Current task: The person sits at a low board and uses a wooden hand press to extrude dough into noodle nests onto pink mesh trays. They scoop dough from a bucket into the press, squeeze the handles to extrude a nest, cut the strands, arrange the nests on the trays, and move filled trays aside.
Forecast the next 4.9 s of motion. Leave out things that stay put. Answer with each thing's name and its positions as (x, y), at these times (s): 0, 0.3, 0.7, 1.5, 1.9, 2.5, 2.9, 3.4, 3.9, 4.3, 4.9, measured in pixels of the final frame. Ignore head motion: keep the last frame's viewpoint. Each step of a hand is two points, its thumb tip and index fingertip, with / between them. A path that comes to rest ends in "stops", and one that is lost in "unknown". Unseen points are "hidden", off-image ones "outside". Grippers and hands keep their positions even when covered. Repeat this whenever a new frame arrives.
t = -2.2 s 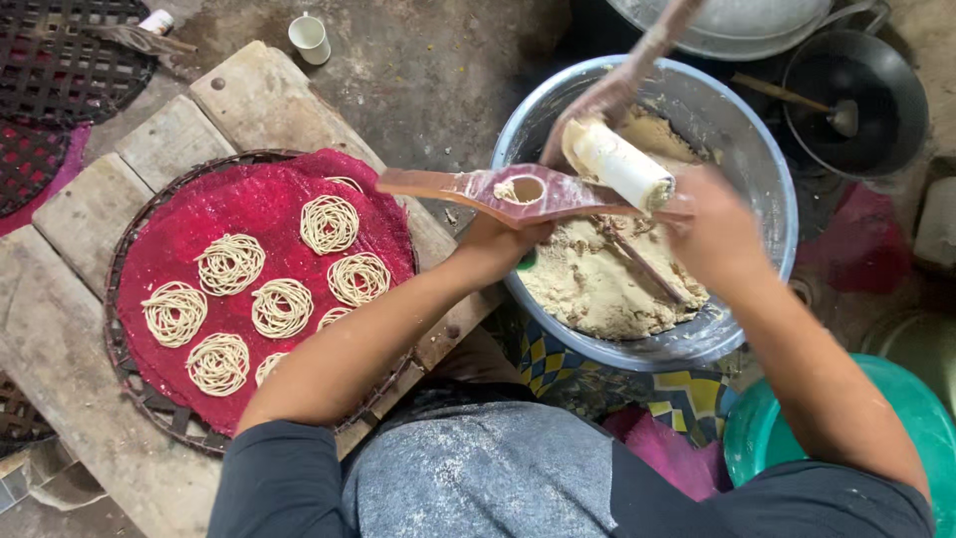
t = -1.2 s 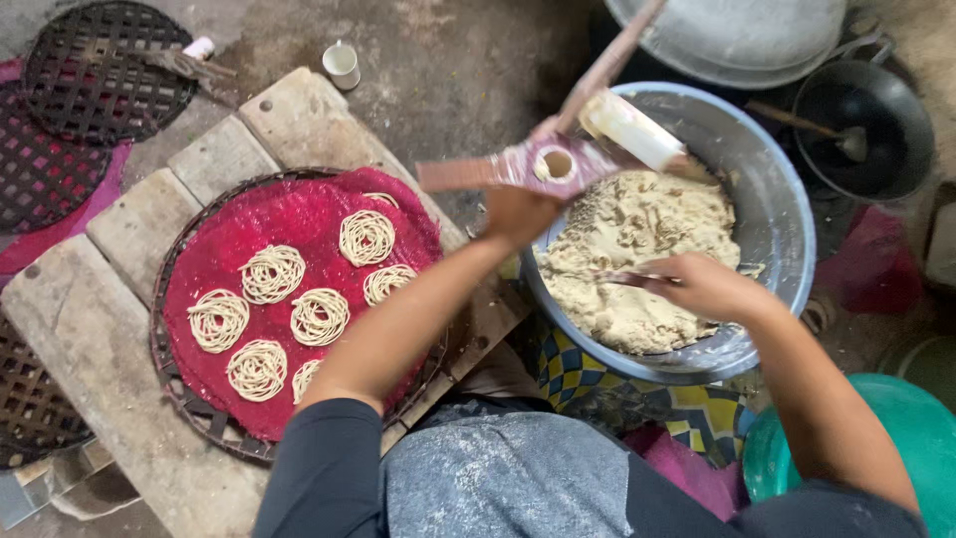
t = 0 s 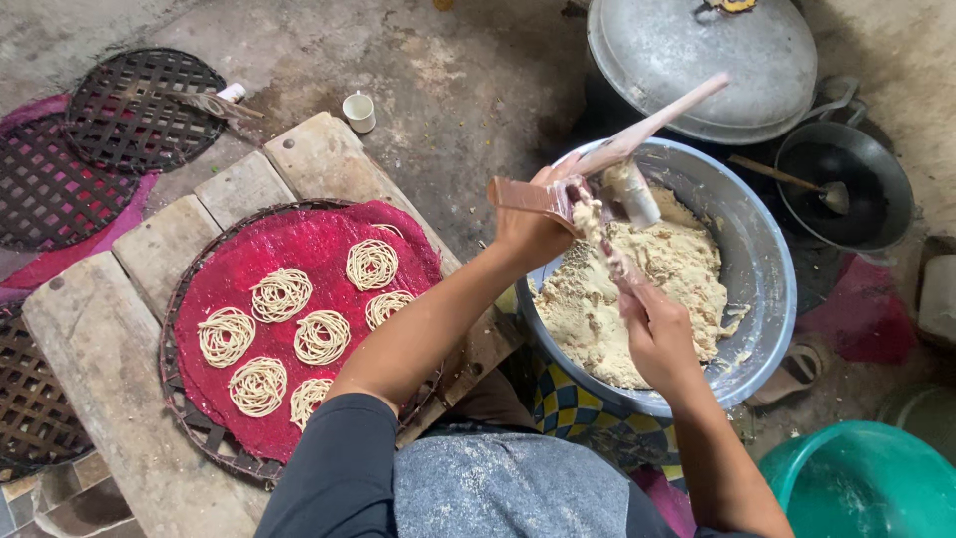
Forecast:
wooden noodle press: (583, 187) (582, 183) (572, 229) (491, 250) (367, 351) (523, 229) (564, 223) (437, 218) (409, 218) (274, 321) (258, 305)
wooden dough stick: (617, 266) (621, 262) (609, 259) (481, 313) (374, 358) stops
round woven bamboo tray: (299, 341) (299, 341) (299, 341) (299, 341) (299, 341) (330, 312) (310, 304) (226, 270) (256, 311) stops
pink mesh sheet with noodle nests: (303, 326) (303, 326) (303, 326) (303, 326) (303, 326) (336, 302) (314, 299) (209, 266) (217, 328) stops
left hand: (586, 216)/(573, 152) (585, 215)/(560, 138) (573, 260)/(570, 180) (465, 319)/(476, 277) (403, 346)/(387, 324) (309, 173)/(319, 152) (239, 172)/(244, 170) (105, 349)/(89, 336) (262, 427)/(265, 403) (13, 346)/(81, 279) (61, 355)/(100, 335)
right hand: (629, 303)/(619, 277) (630, 297)/(621, 280) (620, 275)/(624, 266) (560, 198)/(529, 109) (376, 371)/(361, 356) (538, 336)/(513, 292) (571, 315)/(566, 304) (474, 309)/(438, 258) (465, 294)/(442, 264) (341, 287)/(370, 335) (308, 287)/(380, 301)

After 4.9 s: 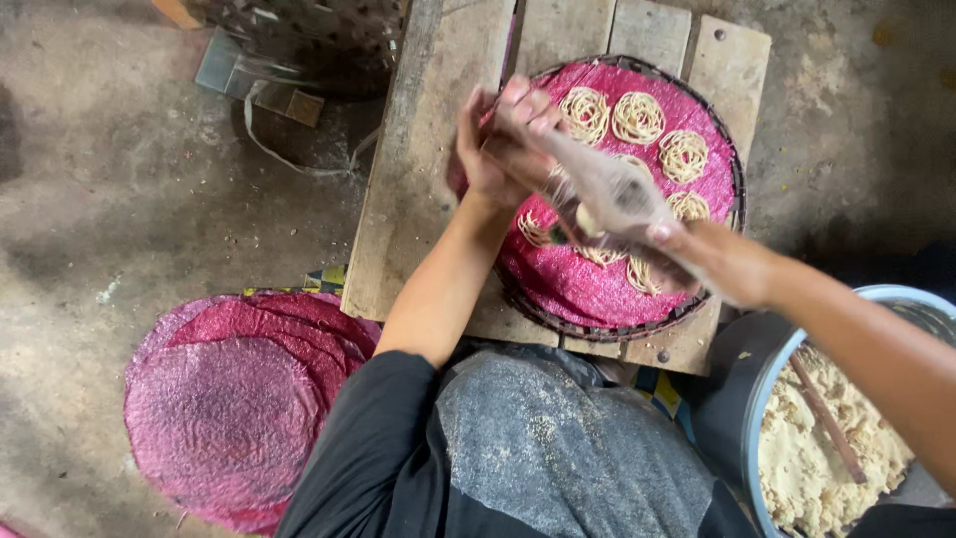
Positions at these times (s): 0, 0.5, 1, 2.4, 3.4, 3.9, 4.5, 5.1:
wooden noodle press: (605, 191) (609, 172) (605, 167) (758, 48) (665, 66) (685, 52) stops
round woven bamboo tray: (612, 199) (612, 199) (612, 199) (623, 214) (518, 191) (518, 182) (373, 76) (13, 228)
pink mesh sheet with noodle nests: (612, 194) (612, 194) (612, 194) (605, 204) (495, 181) (505, 170) (382, 55) (68, 208)
left hand: (468, 81)/(506, 97) (472, 67)/(512, 86) (523, 138)/(551, 149) (471, 186)/(461, 181) (353, 157)/(354, 145) (358, 173)/(361, 156) (321, 234)/(307, 195) (45, 256)/(50, 247)
right hand: (656, 221)/(658, 274) (658, 210)/(672, 261) (654, 213)/(643, 227) (745, 127)/(837, 71) (671, 126)/(740, 63) (637, 198)/(646, 188) (513, 130)/(528, 82) (609, 116)/(612, 88)

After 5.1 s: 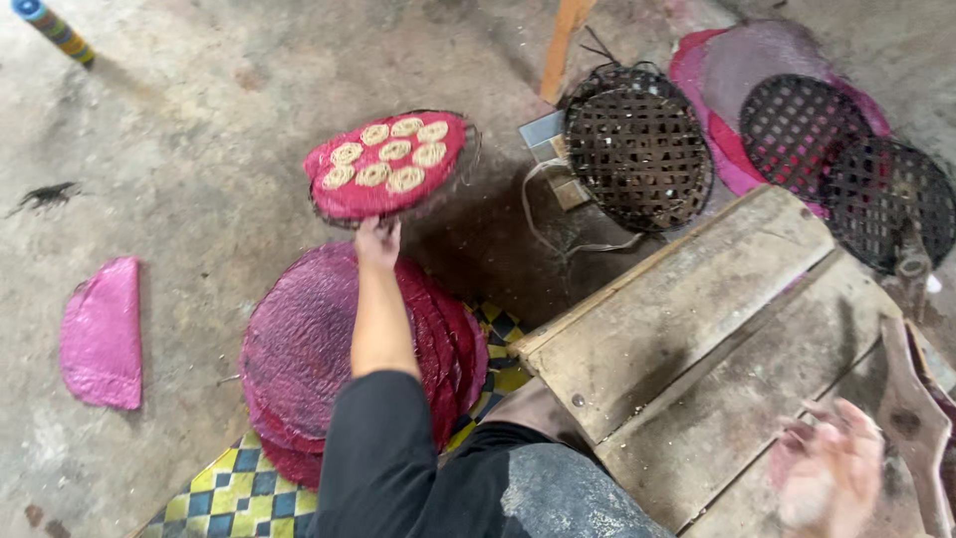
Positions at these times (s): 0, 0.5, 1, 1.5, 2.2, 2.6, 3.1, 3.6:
wooden noodle press: (914, 418) (914, 418) (914, 418) (903, 438) outside outside outside (910, 533)
round woven bamboo tray: (388, 172) (531, 206) (731, 439) (741, 439) (741, 439) (741, 439) (741, 439) (710, 426)
purple-pink round mesh sheet: (314, 344) (314, 344) (314, 344) (331, 357) (448, 255) (703, 336) (725, 422) (708, 426)
red round mesh sheet: hidden hidden hidden hidden hidden (707, 342) (755, 321) (755, 321)
left hand: (370, 189)/(374, 185) (458, 274)/(454, 242) (585, 364)/(590, 340) (411, 376)/(373, 346) (492, 239)/(485, 232) (709, 443)/(746, 445) outside (606, 355)/(606, 317)
right hand: (821, 433)/(837, 414) (825, 451)/(831, 434) outside (890, 515)/outside outside outside outside (771, 533)/(810, 520)

